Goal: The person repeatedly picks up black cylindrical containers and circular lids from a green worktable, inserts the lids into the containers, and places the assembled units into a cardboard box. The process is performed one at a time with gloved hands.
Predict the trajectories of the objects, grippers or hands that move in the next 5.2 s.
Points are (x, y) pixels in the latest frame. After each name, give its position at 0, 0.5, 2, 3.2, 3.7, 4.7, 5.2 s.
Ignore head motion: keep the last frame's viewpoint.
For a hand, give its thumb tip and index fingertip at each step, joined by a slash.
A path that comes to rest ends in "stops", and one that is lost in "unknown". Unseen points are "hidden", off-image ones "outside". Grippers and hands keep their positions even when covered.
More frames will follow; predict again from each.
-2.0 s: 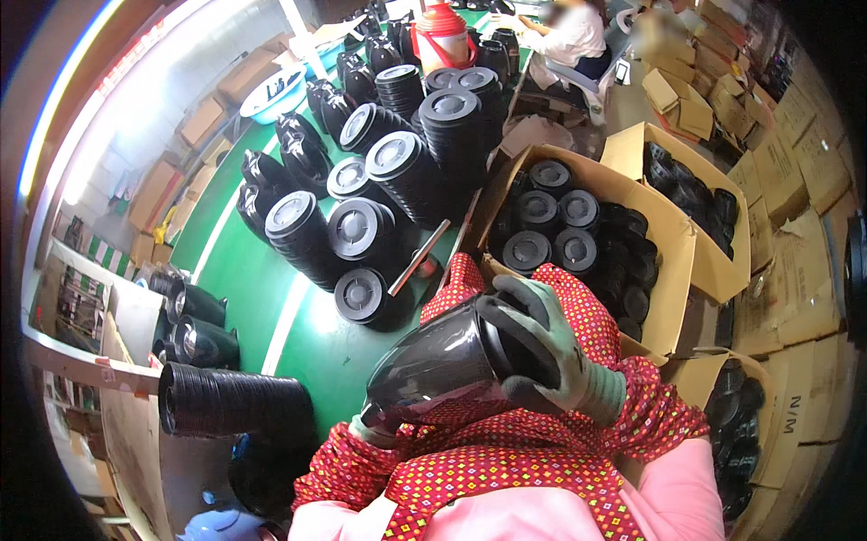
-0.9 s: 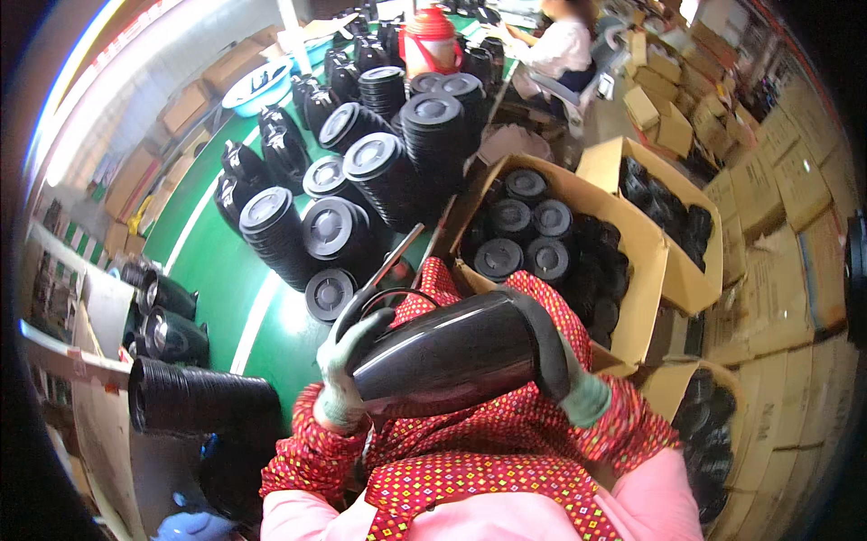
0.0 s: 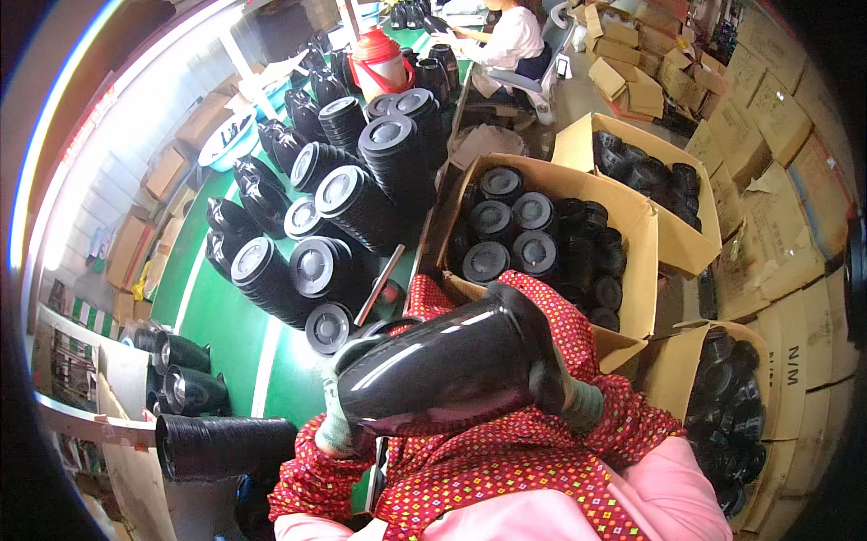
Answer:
black plastic jug: (436, 371) (434, 371) (432, 359) (438, 347) (511, 370) (523, 330) (477, 324)
round black lid: (531, 345) (513, 350) (501, 344) hidden (511, 314) (524, 320) (474, 318)
metal T-handle wrench: (382, 285) (382, 285) (382, 285) (382, 285) (385, 280) (488, 199) (495, 236)
left hand: (390, 369)/(394, 343) (413, 386)/(407, 358) (393, 342)/(387, 316) (447, 399)/(428, 354) (396, 333)/(372, 293) (502, 278)/(507, 248) (553, 326)/(551, 310)
right hand: (524, 347)/(487, 302) (521, 405)/(505, 309) (505, 342)/(487, 302) (506, 351)/(508, 277) (498, 327)/(511, 315) (485, 284)/(476, 272) (491, 302)/(474, 295)

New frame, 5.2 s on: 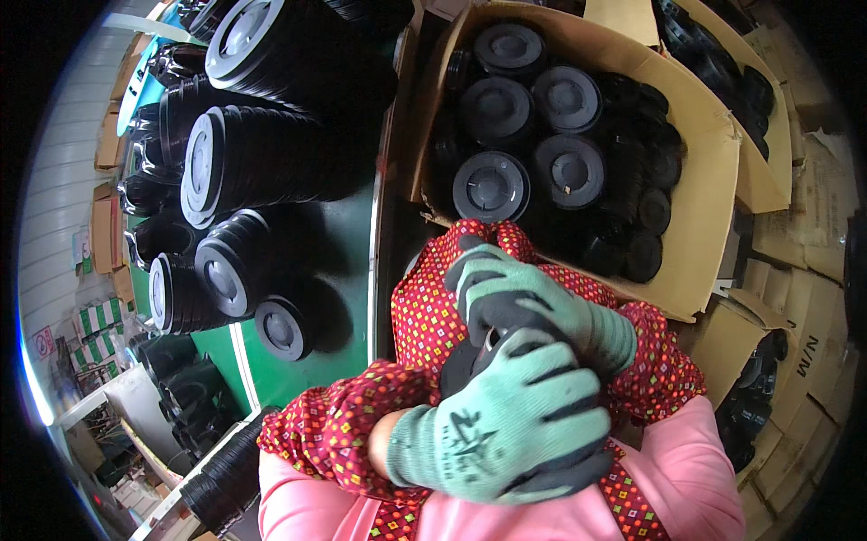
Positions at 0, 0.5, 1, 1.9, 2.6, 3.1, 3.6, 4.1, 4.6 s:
black plastic jug: (467, 379) (467, 379) (467, 379) (467, 379) (467, 379) (535, 406) (503, 413) (425, 342) (170, 397)
round black lid: (463, 365) (463, 365) (463, 365) (463, 365) (463, 365) (541, 363) (514, 357) hidden hidden
metal T-handle wrench: (496, 338) (523, 324) (503, 331) (542, 309) (536, 316) (544, 357) (367, 184) (318, 271) (318, 271)
left hand: (580, 471)/(587, 431) (503, 419)/(513, 298) (486, 313)/(496, 278) (575, 406)/(626, 352) (578, 494)/(582, 472) (531, 354)/(571, 299) (379, 209)/(351, 174) (377, 434)/(347, 376) (196, 408)/(191, 395)
right hand: (492, 331)/(464, 309) (534, 365)/(525, 298) (552, 393)/(540, 285) (422, 307)/(428, 329) (511, 307)/(500, 277) (558, 252)/(534, 214) (560, 395)/(549, 327) (549, 282)/(495, 246) (378, 377)/(361, 360)

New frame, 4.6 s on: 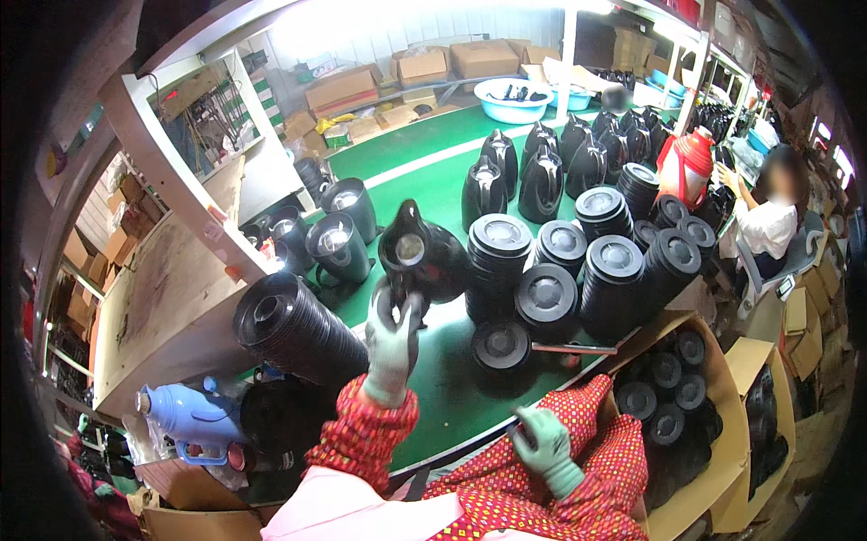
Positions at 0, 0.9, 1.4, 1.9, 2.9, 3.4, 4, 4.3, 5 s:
black plastic jug: (423, 260) (434, 184) stops
black plastic jug: (348, 210) (331, 199) (362, 165) (510, 361) (421, 434) (412, 423) (517, 444) (563, 473) (584, 482)
round black lid: (501, 344) (501, 344) (501, 344) (501, 344) (501, 344) (485, 345) (584, 466) (633, 505) (634, 525)
left hand: (408, 289)/(403, 277) (377, 196)/(338, 191) (398, 179)/(361, 165) (478, 407)/(479, 389) (421, 412)/(456, 416) (409, 401)/(437, 414) (522, 432)/(543, 419) (566, 458)/(582, 447) (570, 444)/(579, 404)
right hand: (511, 429)/(515, 410) (509, 440)/(508, 420) (509, 436)/(508, 419) (558, 378)/(566, 337) (486, 381)/(495, 342) (464, 370)/(480, 327) (535, 507)/(593, 436) (576, 540)/(647, 471) (631, 522)/(667, 461)

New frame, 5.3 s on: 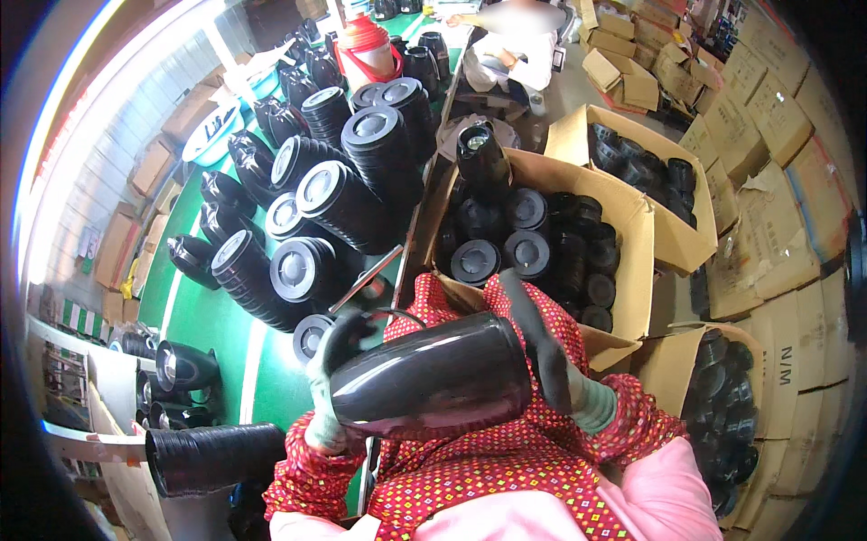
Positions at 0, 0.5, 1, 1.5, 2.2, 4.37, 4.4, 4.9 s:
black plastic jug: (428, 379) (419, 378) (425, 363) (424, 369) (459, 361) (482, 345) (480, 343) (487, 386)
round black lid: (520, 362) (508, 366) (516, 346) hidden hidden hidden hidden (486, 332)
left hand: (377, 362)/(366, 326) (375, 363)/(372, 328) (364, 341)/(380, 321) (410, 363)/(406, 277) (432, 417)/(446, 373) (476, 413)/(477, 365) (474, 415)/(477, 368) (374, 312)/(358, 272)
right hand: (529, 336)/(473, 307) (509, 389)/(472, 311) (525, 336)/(491, 295) (457, 412)/(429, 355) (473, 405)/(457, 368) (527, 296)/(509, 285) (528, 293)/(510, 286) (484, 340)/(488, 325)

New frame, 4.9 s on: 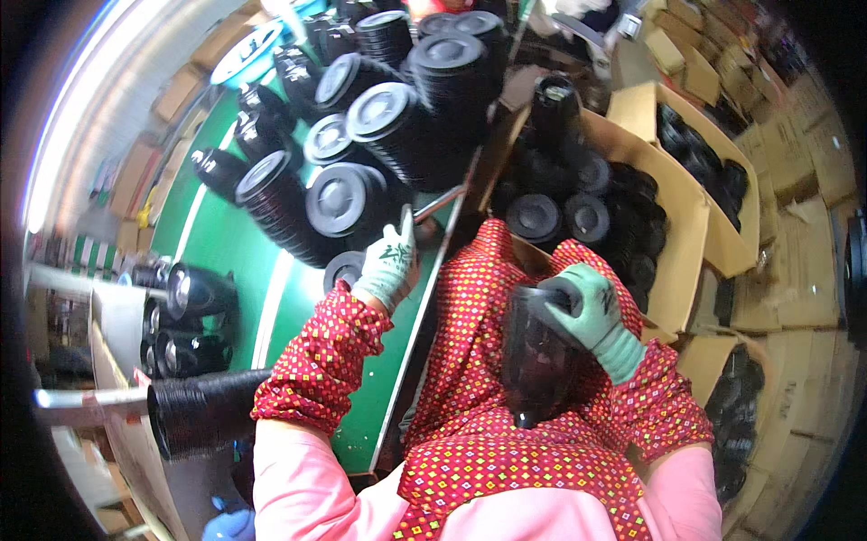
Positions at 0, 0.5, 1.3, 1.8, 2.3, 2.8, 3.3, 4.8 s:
black plastic jug: (539, 357) (546, 342) (582, 289) stops
round black lid: (545, 298) (544, 307) (561, 317) stops
metal T-handle wrench: (428, 216) (434, 225) (586, 222) (587, 227) (584, 241) (596, 228) (585, 223) (600, 241)
left hand: (416, 255)/(404, 210) (422, 245)/(419, 214) (648, 315)/(658, 283) (528, 221)/(542, 209) (542, 252)/(555, 221) (573, 276)/(578, 246) (647, 323)/(662, 286) (567, 279)/(578, 243)
right hand: (540, 306)/(546, 290) (566, 311)/(555, 291) (565, 239)/(544, 255) (585, 287)/(585, 258) (601, 289)/(582, 244) (604, 214)/(586, 221) (537, 250)/(522, 243) (607, 244)/(592, 243)

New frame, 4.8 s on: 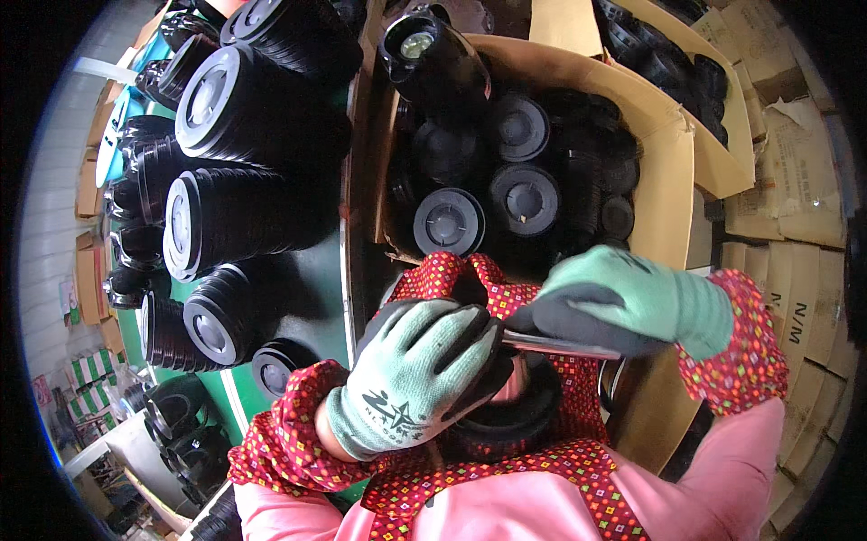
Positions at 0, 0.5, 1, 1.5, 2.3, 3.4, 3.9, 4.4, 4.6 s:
black plastic jug: (508, 436) (508, 436) hidden hidden (519, 402) (264, 445) (149, 333) (142, 335) (142, 335)
round black lid: (512, 403) (512, 403) hidden hidden (511, 380) hidden hidden hidden hidden
metal T-handle wrench: (522, 352) (523, 359) (477, 349) (471, 343) (329, 350) hidden (266, 354) stops
left hand: (485, 382)/(495, 328) (504, 356)/(509, 324) (587, 397)/(624, 318) (591, 429)/(615, 379) (481, 348)/(484, 279) (298, 504)/(265, 479) (159, 336)/(167, 333) (140, 331)/(139, 355) (122, 299)/(107, 318)
right hand: (545, 316)/(524, 305) (421, 348)/(401, 350) (424, 350)/(408, 359) (450, 362)/(449, 354) (551, 283)/(508, 259) (280, 356)/(265, 361) (352, 393)/(345, 388) (276, 509)/(238, 474) outside

